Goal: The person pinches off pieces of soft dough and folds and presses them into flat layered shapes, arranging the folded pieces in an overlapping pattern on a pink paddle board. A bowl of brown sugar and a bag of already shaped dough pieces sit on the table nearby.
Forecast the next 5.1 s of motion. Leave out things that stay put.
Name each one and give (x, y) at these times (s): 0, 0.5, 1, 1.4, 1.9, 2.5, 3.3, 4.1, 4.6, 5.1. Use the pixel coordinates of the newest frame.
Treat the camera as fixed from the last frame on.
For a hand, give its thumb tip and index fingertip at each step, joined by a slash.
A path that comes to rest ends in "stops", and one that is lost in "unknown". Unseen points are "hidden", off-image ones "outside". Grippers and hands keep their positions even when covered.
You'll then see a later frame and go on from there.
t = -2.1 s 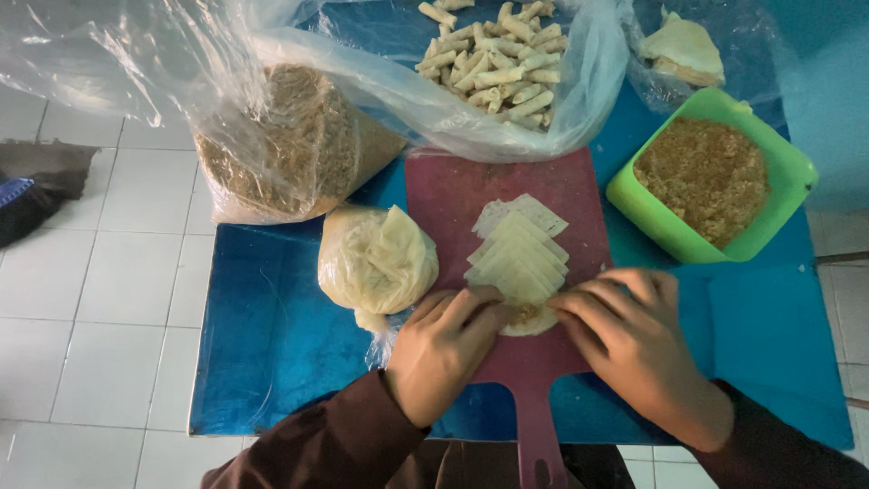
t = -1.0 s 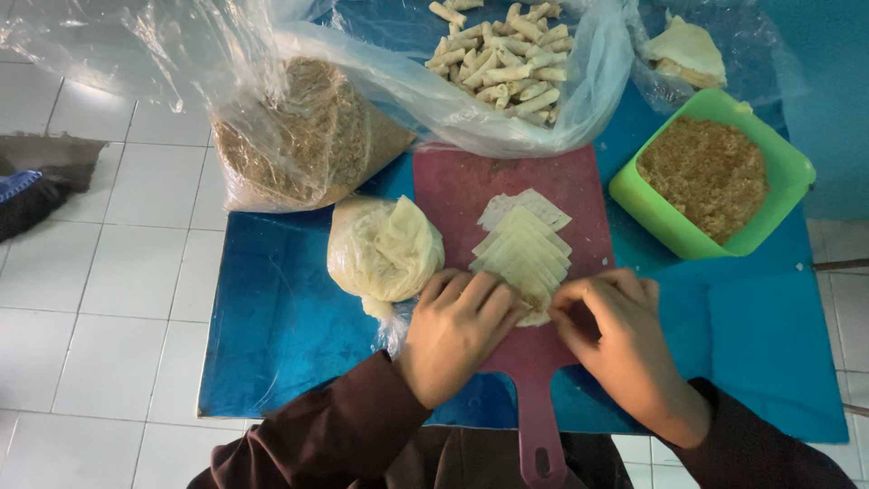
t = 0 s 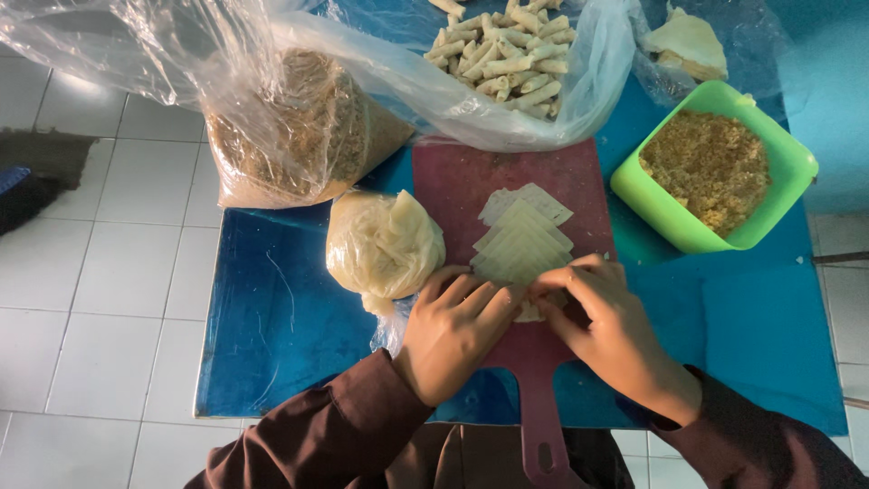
thin pale dough wrapper with filling: (528, 304) (526, 305) (528, 303) (526, 297) (526, 294) (525, 300) (532, 286) (525, 282) stops
left hand: (506, 319)/(508, 297) (507, 315)/(509, 292) (501, 319)/(516, 301) (510, 304)/(502, 293) (514, 302)/(504, 291) (513, 299)/(502, 291) (514, 308)/(519, 281) (516, 293)/(512, 274) (507, 300)/(516, 274) (502, 303)/(515, 274)
right hand: (539, 306)/(538, 289) (542, 318)/(531, 298) (548, 318)/(533, 298) (522, 317)/(531, 291) (521, 314)/(535, 290) (533, 322)/(535, 294) (538, 299)/(544, 285) stops

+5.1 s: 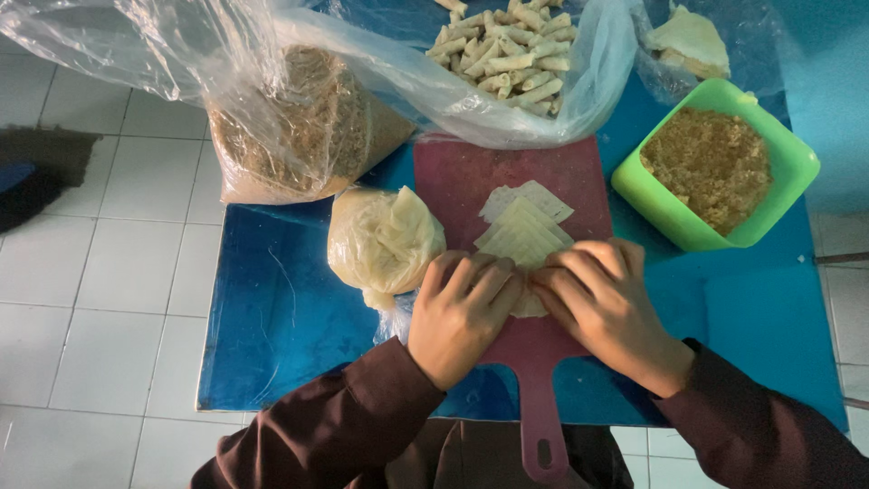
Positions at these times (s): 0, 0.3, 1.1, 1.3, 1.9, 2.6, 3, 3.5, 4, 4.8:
thin pale dough wrapper with filling: (525, 276) (526, 263) (532, 251) (557, 225) hidden hidden hidden hidden hidden hidden
pinch of brown sugar filling: hidden hidden hidden hidden hidden hidden hidden hidden (733, 163) (515, 290)
left hand: (502, 300)/(516, 272) (511, 293)/(518, 251) (504, 291)/(496, 275) (506, 295)/(497, 278) (494, 302)/(488, 294) (493, 296)/(489, 282) (493, 297)/(489, 282) (502, 301)/(494, 284) (503, 299)/(489, 276) (499, 295)/(487, 269)
right hand: (537, 293)/(540, 274) (539, 276)/(543, 260) (549, 267)/(539, 247) (579, 235)/(576, 210) (706, 145)/(714, 128) (704, 160)/(709, 142) (727, 153)/(727, 141) (725, 169)/(732, 159) (733, 159)/(740, 158) (531, 308)/(517, 282)

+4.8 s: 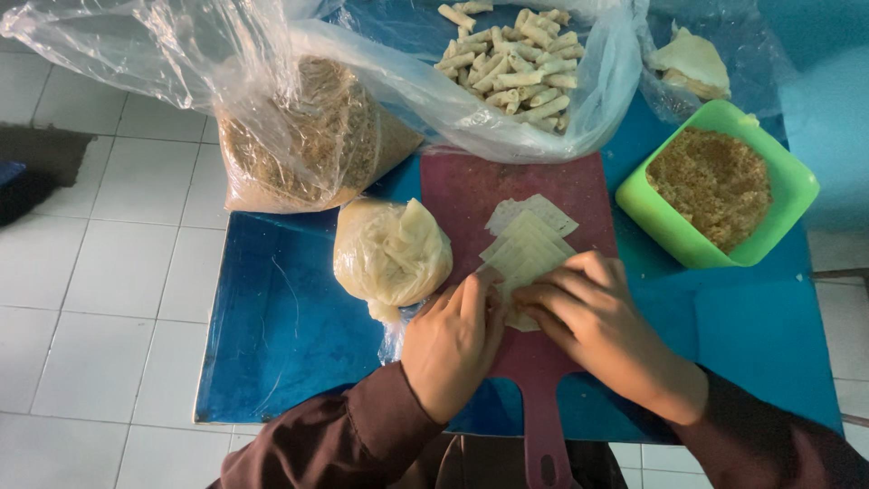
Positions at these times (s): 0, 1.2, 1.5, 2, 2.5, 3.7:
thin pale dough wrapper: (521, 304) (521, 304) (537, 303) (540, 302) (533, 303) (533, 307)
left hand: (501, 307)/(489, 281) (495, 305)/(484, 273) (506, 302)/(494, 274) (520, 312)/(515, 295) (518, 315)/(518, 284) (502, 324)/(514, 311)
right hand: (532, 320)/(519, 295) (540, 302)/(545, 293) (565, 293)/(561, 279) (558, 314)/(567, 300) (549, 306)/(547, 291) (547, 332)/(532, 308)

